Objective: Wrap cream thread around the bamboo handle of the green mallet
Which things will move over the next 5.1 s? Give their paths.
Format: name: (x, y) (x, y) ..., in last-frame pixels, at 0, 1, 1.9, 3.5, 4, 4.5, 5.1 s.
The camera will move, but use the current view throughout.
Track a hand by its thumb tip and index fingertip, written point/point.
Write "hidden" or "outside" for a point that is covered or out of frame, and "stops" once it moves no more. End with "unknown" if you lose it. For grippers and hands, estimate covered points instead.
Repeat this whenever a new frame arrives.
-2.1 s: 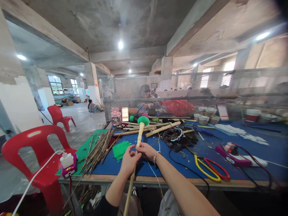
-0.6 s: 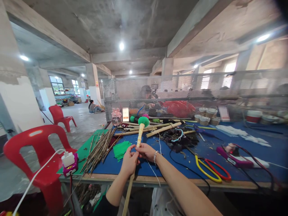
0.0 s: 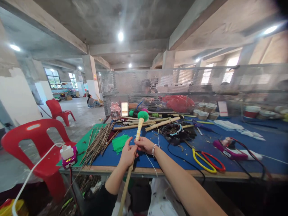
left hand: (138, 144)/(132, 137) (140, 145)/(135, 140) (140, 144)/(136, 145) (138, 142)/(138, 141) stops

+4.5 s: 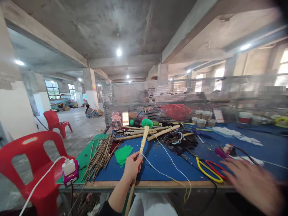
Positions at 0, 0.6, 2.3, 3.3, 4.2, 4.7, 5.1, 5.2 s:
green-headed bamboo mallet: (141, 152) (140, 154) (139, 147) (143, 150) (147, 151) (144, 150) stops
cream thread: (163, 174) (158, 173) (162, 178) (148, 183) (149, 184) (155, 178) (157, 180) (157, 180)

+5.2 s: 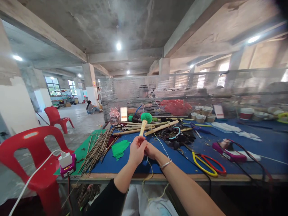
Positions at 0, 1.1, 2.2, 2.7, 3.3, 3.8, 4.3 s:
cream thread: (151, 172) (146, 175) stops
left hand: (145, 140)/(144, 139) (141, 147)/(140, 147) (139, 146)/(141, 149) (140, 146)/(142, 152) (141, 148)/(140, 151) stops

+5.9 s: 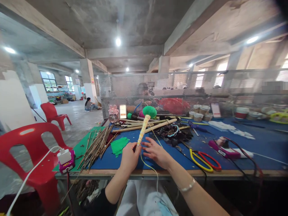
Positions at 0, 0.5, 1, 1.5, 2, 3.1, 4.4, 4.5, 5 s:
left hand: (140, 146)/(142, 146) (136, 146)/(138, 145) (138, 148)/(138, 146) (139, 143)/(136, 144) (137, 145)/(138, 148) (133, 144)/(135, 147) (140, 148)/(138, 149) stops
right hand: (146, 150)/(146, 139) (139, 142)/(140, 142) (138, 145)/(140, 146) (135, 142)/(136, 141) (136, 143)/(137, 143) (134, 148)/(131, 143) (138, 144)/(137, 143) stops

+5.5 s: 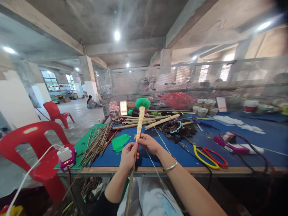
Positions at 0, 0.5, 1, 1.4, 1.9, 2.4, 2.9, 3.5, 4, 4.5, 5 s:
left hand: (137, 143)/(138, 147) (138, 143)/(139, 146) (138, 143)/(139, 147) (138, 144)/(138, 148) (140, 145)/(132, 138) (139, 143)/(128, 137) (141, 145)/(131, 137) (139, 145)/(131, 137) (139, 145)/(132, 136) (142, 146)/(138, 144) (138, 144)/(137, 141)

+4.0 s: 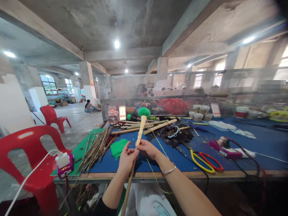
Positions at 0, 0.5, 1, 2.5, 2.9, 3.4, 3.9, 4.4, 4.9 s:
left hand: (139, 150)/(131, 141) (141, 151)/(137, 149) (137, 149)/(136, 146) (138, 146)/(140, 150) (140, 150)/(136, 146) (139, 148)/(137, 148) (140, 147)/(139, 148) (139, 147)/(138, 149) (139, 148)/(137, 148)

